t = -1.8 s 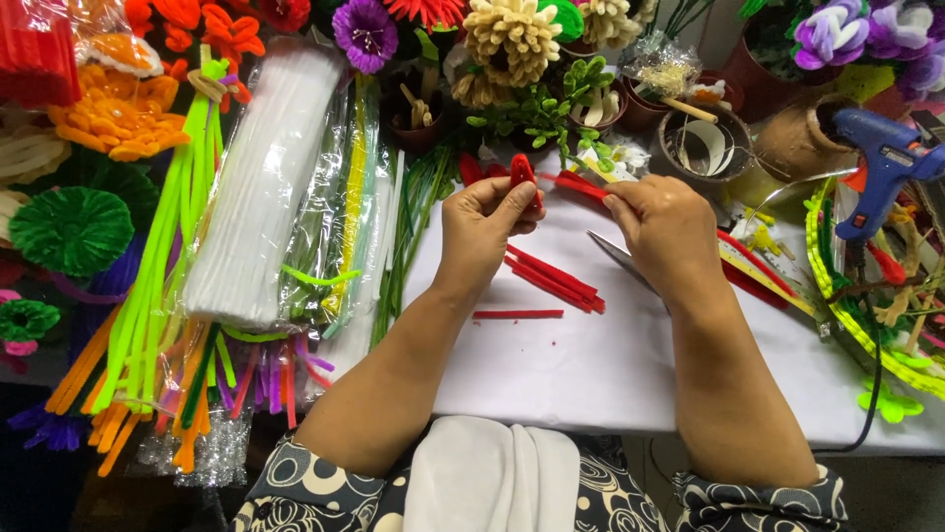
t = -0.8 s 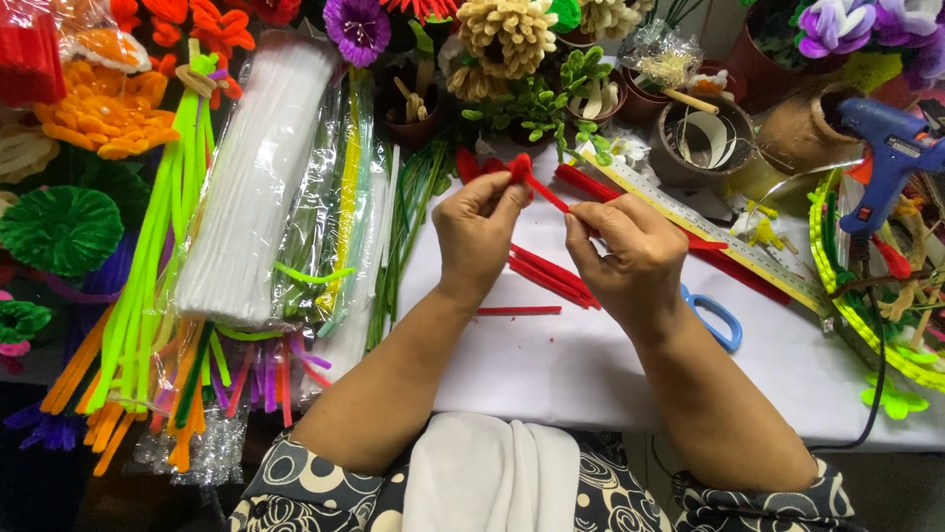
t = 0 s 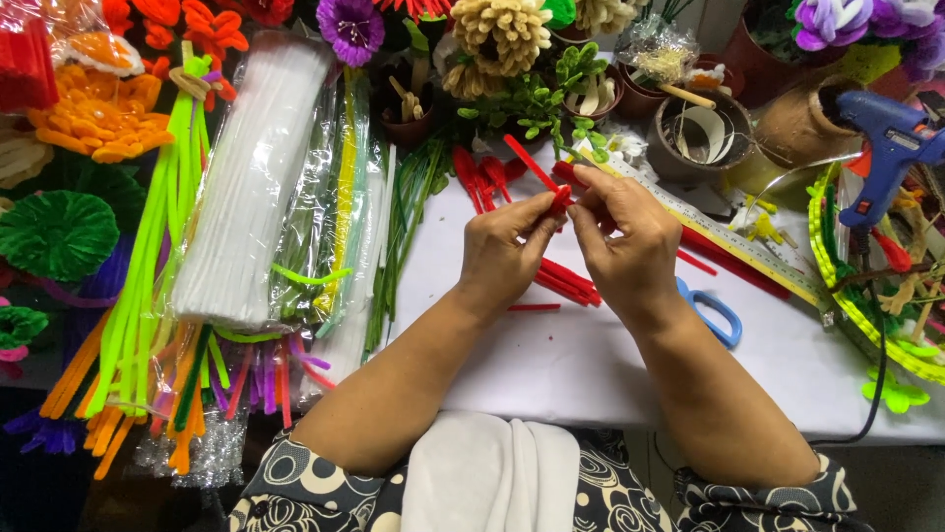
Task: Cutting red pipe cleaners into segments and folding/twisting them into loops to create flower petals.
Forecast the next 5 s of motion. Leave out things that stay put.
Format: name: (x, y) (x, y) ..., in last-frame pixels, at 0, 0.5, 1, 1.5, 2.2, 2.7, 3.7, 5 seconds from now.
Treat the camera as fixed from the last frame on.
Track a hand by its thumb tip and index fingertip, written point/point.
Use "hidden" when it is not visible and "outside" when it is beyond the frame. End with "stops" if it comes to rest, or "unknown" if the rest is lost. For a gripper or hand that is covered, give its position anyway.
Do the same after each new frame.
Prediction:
folded red pipe cleaner petal: (560, 201) (555, 201) (563, 217) (562, 230) (552, 226) (553, 222) (523, 262) (544, 238)
long red pipe cleaner: (598, 219) (589, 211) (597, 222) (628, 221) (678, 204) (627, 210) (623, 255) (588, 207)
left hand: (561, 216)/(565, 200) (557, 215)/(556, 194) (562, 232)/(569, 214) (558, 239)/(570, 218) (561, 232)/(565, 220) (550, 224)/(558, 222) (551, 244)/(556, 264) (550, 198)/(573, 234)
right hand: (574, 202)/(574, 167) (575, 202)/(571, 182) (570, 208)/(556, 182) (585, 224)/(578, 213) (576, 217)/(578, 218) (587, 211)/(581, 213) (573, 255)/(564, 243) (582, 218)/(573, 215)

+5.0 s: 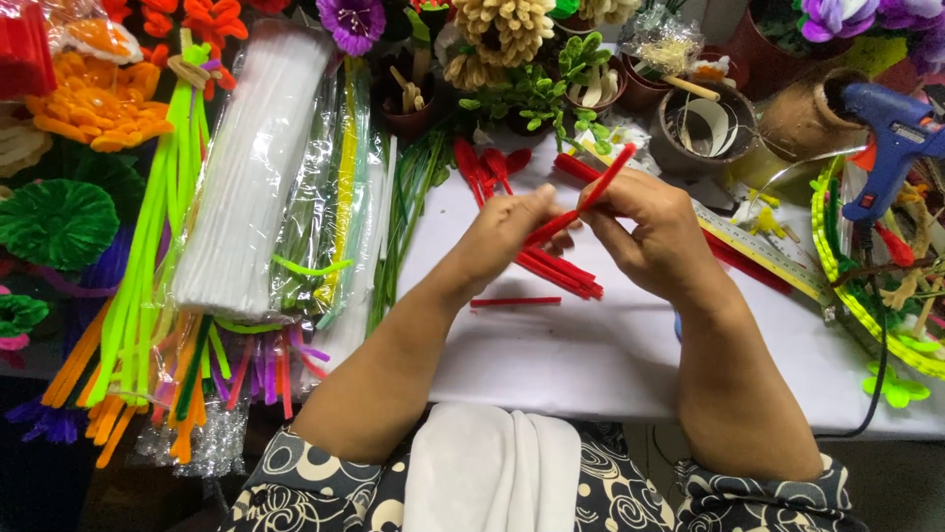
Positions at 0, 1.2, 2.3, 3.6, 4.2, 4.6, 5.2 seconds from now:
folded red pipe cleaner petal: (546, 231) (551, 233) (560, 229) (558, 203) stops
long red pipe cleaner: (591, 199) (593, 191) (580, 214) (594, 248) (582, 254) (610, 252) (607, 251)
left hand: (553, 190)/(575, 226) (572, 230)/(564, 176) (561, 199)/(557, 211) (561, 196)/(560, 191) (571, 197)/(569, 190) (569, 203)/(566, 191) (575, 208)/(573, 193)
right hand: (584, 210)/(575, 207) (587, 214)/(581, 210) (577, 208)/(582, 209) (558, 208)/(563, 192) (560, 209)/(565, 193) (565, 211)/(571, 189) (562, 216)/(567, 193)

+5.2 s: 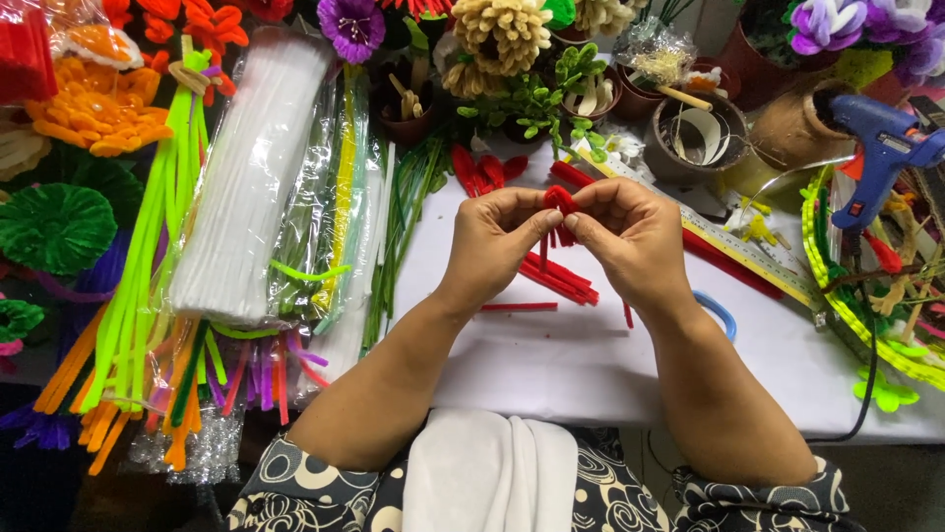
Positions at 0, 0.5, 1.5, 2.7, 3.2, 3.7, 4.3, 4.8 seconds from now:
folded red pipe cleaner petal: (558, 210) (554, 205) (544, 200) (543, 216) (534, 220) (532, 218) (526, 214) (535, 223)
long red pipe cleaner: (602, 257) (591, 250) (577, 266) (571, 222) (575, 225) (573, 221) (570, 212) hidden
left hand: (570, 215)/(568, 200) (567, 207)/(560, 188) (559, 203)/(541, 174) (536, 203)/(538, 204) (531, 218)/(536, 218) (542, 215)/(544, 214) (543, 214)/(545, 212) (543, 223)/(549, 225)
right hand: (558, 222)/(562, 199) (553, 212)/(564, 196) (550, 205)/(557, 197) (559, 223)/(556, 204) (552, 239)/(545, 207) (548, 228)/(544, 210) (561, 218)/(561, 217) (556, 219)/(550, 221)

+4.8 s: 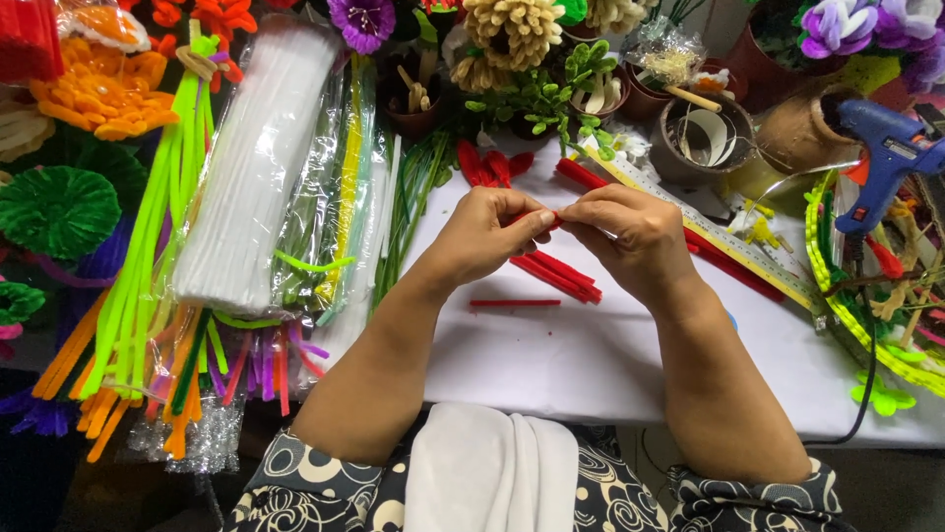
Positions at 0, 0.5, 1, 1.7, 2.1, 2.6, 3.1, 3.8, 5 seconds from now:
folded red pipe cleaner petal: (543, 219) (538, 225) (534, 231) (550, 206) (544, 205) (551, 229) (565, 214) hidden (532, 187)
long red pipe cleaner: hidden hidden hidden (613, 183) (620, 170) (648, 187) (679, 205) hidden (617, 142)
left hand: (551, 219)/(557, 222) (551, 236)/(558, 235) (552, 233)/(557, 232) (548, 213)/(557, 216) (544, 206)/(554, 213) (536, 230)/(543, 233) (574, 223)/(580, 218) (538, 221)/(532, 232) (544, 186)/(543, 184)
right hand: (565, 216)/(559, 217) (562, 228)/(557, 229) (573, 227)/(566, 226) (577, 194)/(578, 199) (574, 196)/(577, 201) (560, 220)/(571, 224) (576, 214)/(575, 215) (563, 216)/(568, 224) (537, 180)/(541, 183)

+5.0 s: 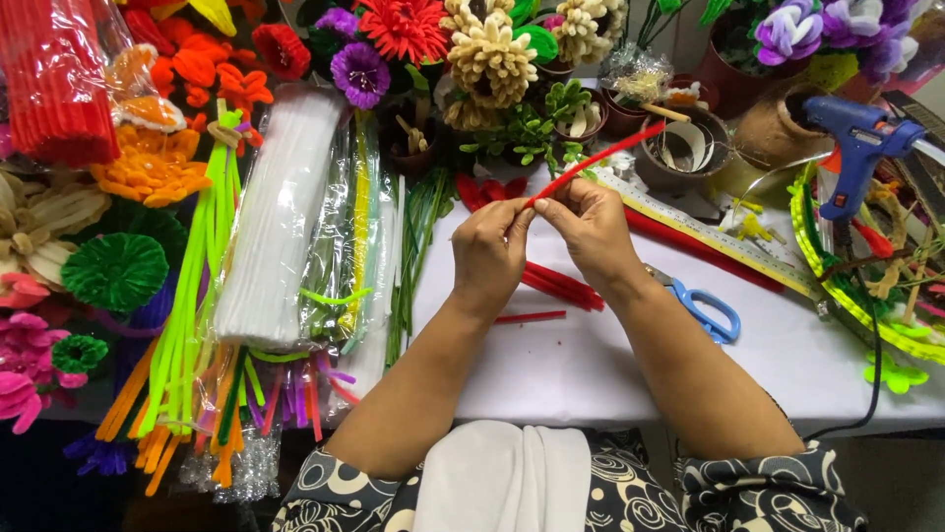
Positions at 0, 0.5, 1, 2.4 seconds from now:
folded red pipe cleaner petal: (523, 207) (517, 200) (490, 170) (550, 219)
long red pipe cleaner: (594, 160) (605, 190) (513, 230) (479, 273)
left hand: (533, 205)/(532, 203) (531, 209)/(512, 167) (500, 184)/(513, 186) (547, 229)/(553, 233)
right hand: (527, 201)/(531, 203) (549, 199)/(550, 205) (540, 288)/(530, 281) (559, 206)/(554, 207)

